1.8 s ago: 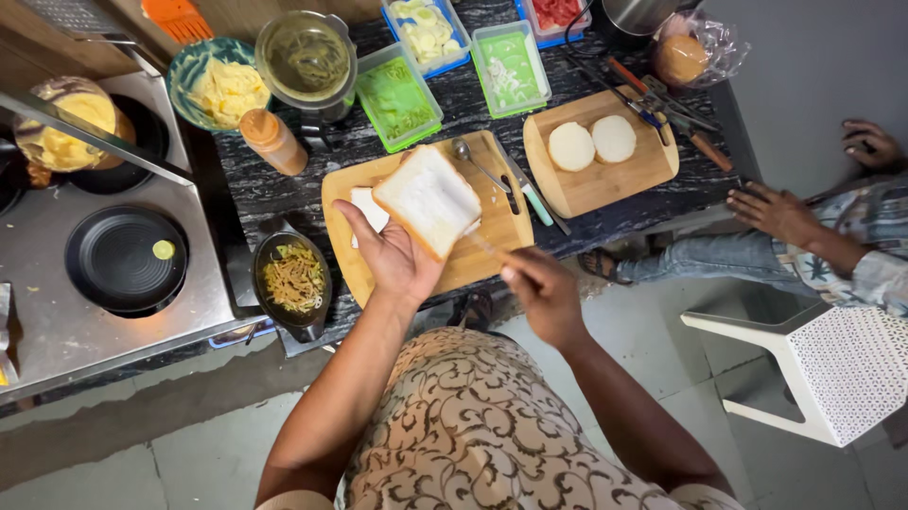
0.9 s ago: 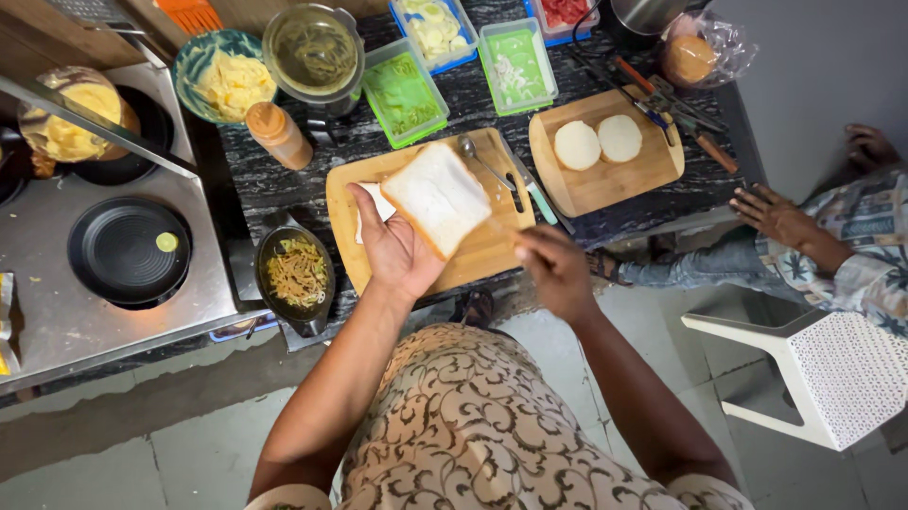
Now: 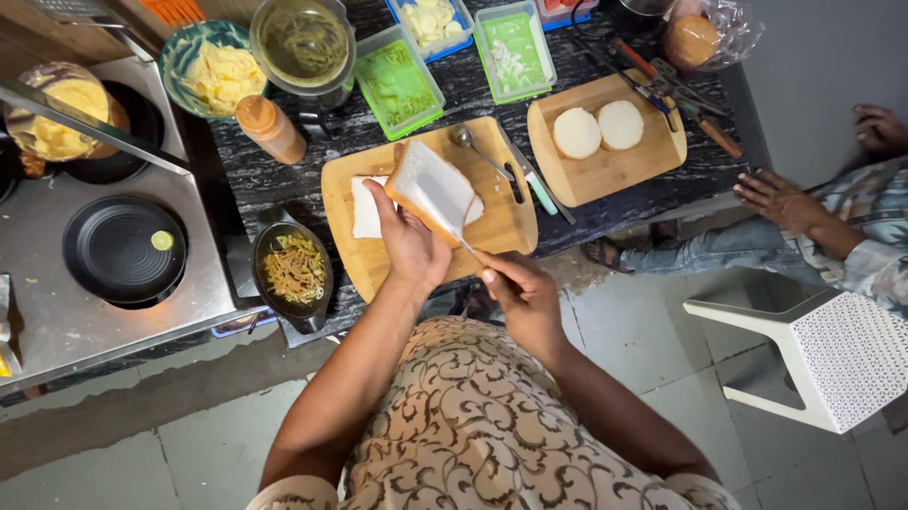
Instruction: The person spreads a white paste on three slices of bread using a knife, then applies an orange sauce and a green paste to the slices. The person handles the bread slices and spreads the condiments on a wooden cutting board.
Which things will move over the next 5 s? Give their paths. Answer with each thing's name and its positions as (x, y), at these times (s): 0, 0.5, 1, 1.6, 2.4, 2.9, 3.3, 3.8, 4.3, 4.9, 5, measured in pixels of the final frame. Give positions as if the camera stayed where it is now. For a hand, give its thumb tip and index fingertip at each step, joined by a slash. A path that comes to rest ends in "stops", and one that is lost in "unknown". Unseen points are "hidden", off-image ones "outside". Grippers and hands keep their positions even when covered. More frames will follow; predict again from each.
white bread slice: (430, 191) (443, 194) (438, 196) (432, 213) (506, 230) (506, 223) stops
white bread slice: (472, 208) (472, 208) (472, 208) (472, 208) (472, 208) (472, 208) (445, 180) (439, 191) stops
steel butter knife: (463, 242) (442, 229) (466, 230) (515, 244) (578, 269) (562, 232) (545, 228) (508, 177) (528, 177) (482, 166) (482, 166)
orange sauce squeeze bottle: (270, 130) (270, 130) (270, 130) (270, 130) (270, 130) (270, 130) (270, 130) (270, 130) (270, 130) (229, 166) (202, 202)
left hand: (366, 186)/(421, 154) (392, 184)/(423, 152) (380, 179)/(426, 151) (362, 191)/(427, 163) (501, 202)/(510, 203) (497, 236)/(466, 228) (451, 200)/(419, 198) (400, 292)/(408, 309) (328, 404)/(337, 404) outside outside
right hand: (485, 277)/(479, 252) (482, 266)/(466, 241) (495, 259)/(489, 241) (547, 278)/(540, 262) (601, 295)/(591, 283) (581, 262)/(571, 249) (562, 252)/(556, 242) (538, 192)/(533, 187) (442, 170)/(443, 176) (257, 148)/(221, 148) (232, 179)/(204, 192)

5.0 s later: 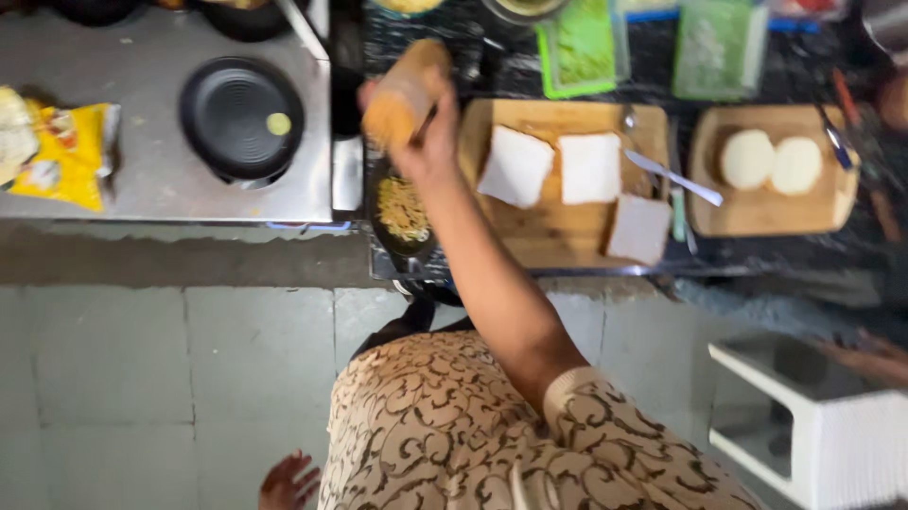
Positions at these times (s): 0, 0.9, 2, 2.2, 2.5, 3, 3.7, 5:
orange sauce squeeze bottle: (406, 95) hidden (673, 184) (674, 172) (680, 147) (711, 162) (744, 159) (736, 209)
left hand: (296, 445)/(299, 444) (356, 362)/(357, 361) (408, 384)/(400, 382) (407, 386)/(397, 385) (406, 387)/(397, 385) (401, 385)/(391, 385) (393, 384)/(383, 384) (644, 348)/(634, 317)
right hand: (439, 82)/(397, 79) (742, 270)/(758, 247) (666, 202)/(685, 165) (670, 186)/(686, 154) (692, 139)/(699, 120) (729, 143)/(741, 129) (760, 141)/(785, 118) (740, 207)/(783, 202)

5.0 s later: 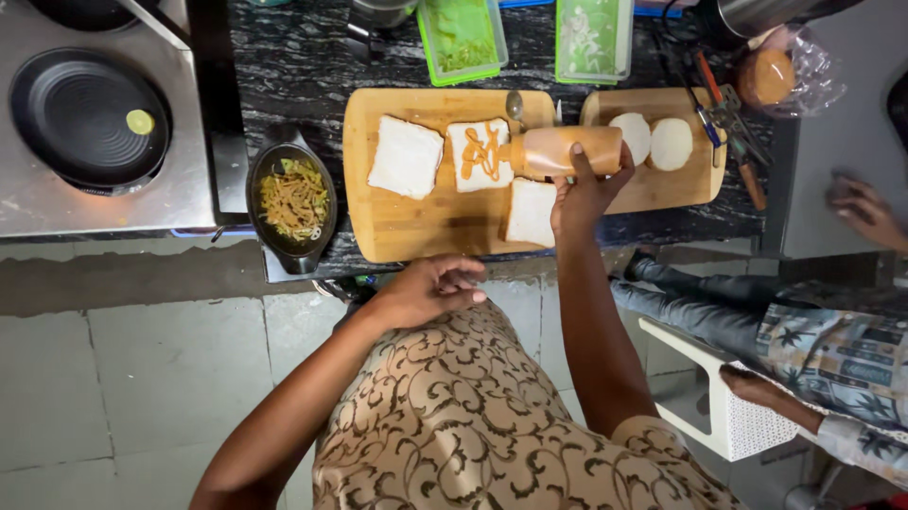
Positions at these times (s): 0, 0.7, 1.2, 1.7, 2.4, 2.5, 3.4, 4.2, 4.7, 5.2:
white bread slice: (481, 154) (481, 154) (481, 154) (481, 154) (480, 138) (480, 137) (493, 119) (522, 119) (516, 131) (512, 235)
steel butter knife: (566, 167) (566, 167) (561, 151) (547, 151) (544, 136) (545, 140) (565, 137) (576, 181) (570, 200) (583, 216)
orange sauce squeeze bottle: (565, 152) (395, 99) (304, 35) (328, 22) stops
left hand: (481, 300)/(482, 272) (387, 134)/(371, 118) (311, 74)/(262, 42) (432, 174)/(435, 186) (421, 133)/(437, 151) (425, 124)/(449, 152) (431, 95)/(467, 95) (464, 103)/(520, 79) (450, 104)/(523, 92) (415, 92)/(546, 176)
right hand: (577, 151)/(619, 141) (501, 189)/(502, 171) (581, 171)/(582, 157) (565, 169)/(565, 157) (568, 158)/(559, 151) (568, 162)/(557, 156) (572, 170)/(567, 162) (550, 213)/(555, 188) (561, 225)/(549, 199) (636, 206)/(616, 192)

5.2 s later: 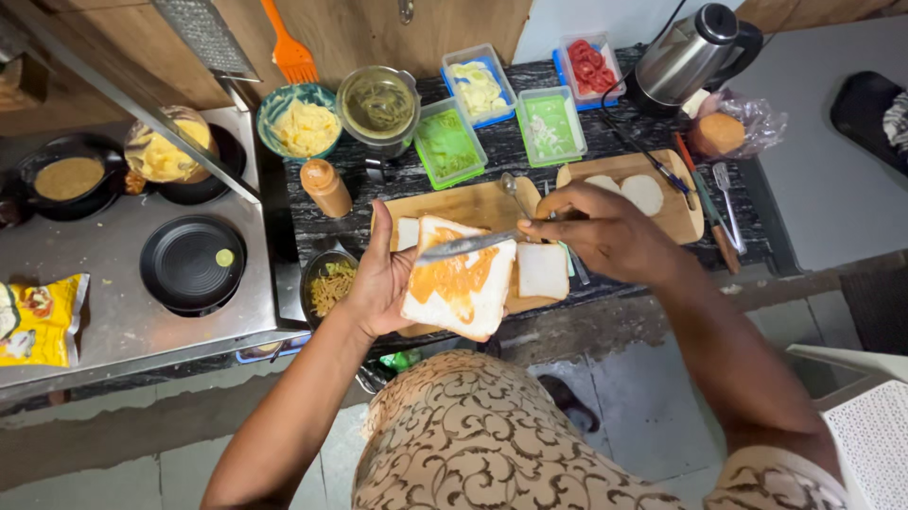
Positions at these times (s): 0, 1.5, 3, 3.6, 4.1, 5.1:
white bread slice: (458, 278) (465, 247) (423, 220) (444, 222) (449, 258) (402, 257)
steel butter knife: (482, 241) (508, 234) (427, 249) (468, 245) (489, 223) (496, 278)
left hand: (370, 204)/(482, 237) (368, 235)/(454, 206) (332, 245)/(398, 182) (357, 240)/(423, 184) (338, 229)/(446, 226) (278, 252)/(398, 227)
right hand: (553, 239)/(524, 229) (545, 265)/(532, 245) (462, 302)/(454, 272) (482, 289)/(476, 257) (547, 253)/(529, 231) (565, 268)/(532, 264)

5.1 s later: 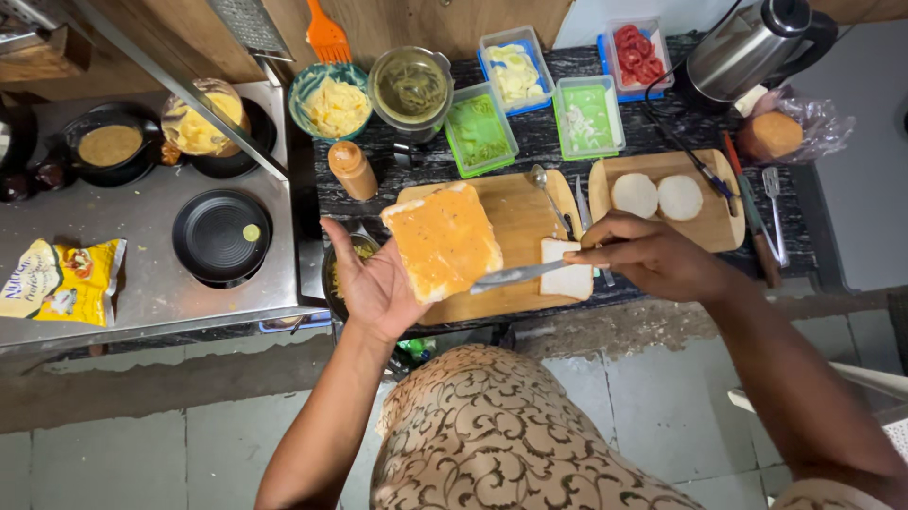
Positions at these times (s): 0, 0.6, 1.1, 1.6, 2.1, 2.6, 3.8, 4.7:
white bread slice: (443, 241) (453, 228) (461, 225) (485, 214) (502, 207) (497, 227) (474, 230) (493, 254)
steel butter knife: (532, 271) (502, 263) (558, 246) (510, 224) (486, 226) (548, 205) (527, 241) (581, 285)
left hand: (317, 225)/(438, 210) (336, 219)/(447, 199) (344, 219)/(453, 199) (394, 218)/(467, 178) (413, 206)/(491, 181) (389, 193)/(494, 192) (366, 212)/(470, 203) (449, 236)/(450, 267)
right hand: (605, 267)/(572, 260) (556, 294)/(534, 282) (602, 292)/(593, 270) (525, 273)/(522, 244) (516, 280)/(503, 245) (597, 253)/(579, 230) (564, 289)/(551, 278) (593, 326)/(590, 306)

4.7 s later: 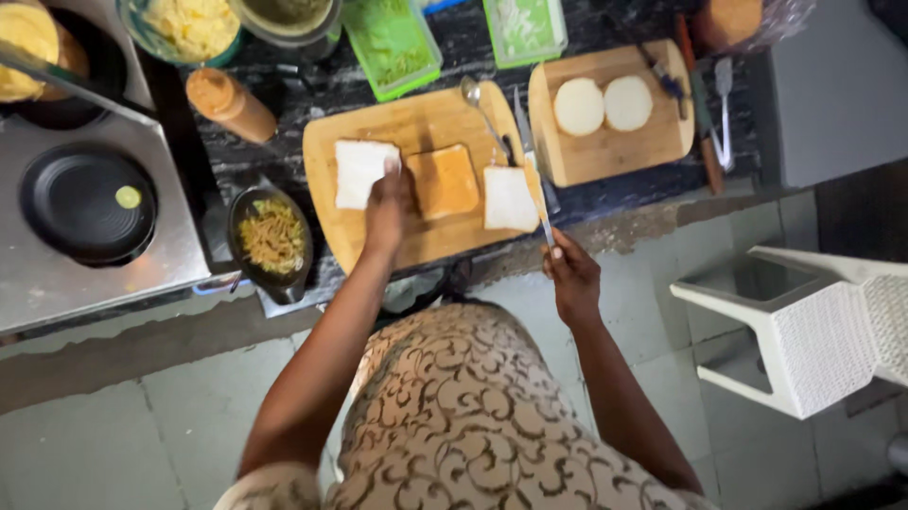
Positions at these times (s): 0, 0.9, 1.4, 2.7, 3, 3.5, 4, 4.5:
white bread slice: (443, 181) (419, 180) stops
steel butter knife: (542, 210) (457, 124) (425, 121) stops
clear round blender jar lid: (287, 10) (287, 10) (143, 20) (586, 5) outside stops
metal chutney spoon: hidden hidden hidden hidden (303, 17) (283, 19) (281, 7) outside
left hand: (389, 165)/(397, 199) (295, 310)/(313, 310) (265, 380)/(278, 379) (261, 381)/(273, 381) (250, 376)/(259, 376) (276, 293)/(274, 289) (281, 63)/(246, 51) (283, 61)/(251, 46)
right hand: (556, 251)/(553, 229) (473, 131)/(473, 122) (351, 17)/(353, 11) (635, 34)/(641, 31) (480, 12)/(479, 6) outside (317, 30)/(301, 32) (292, 5)/(286, 6)

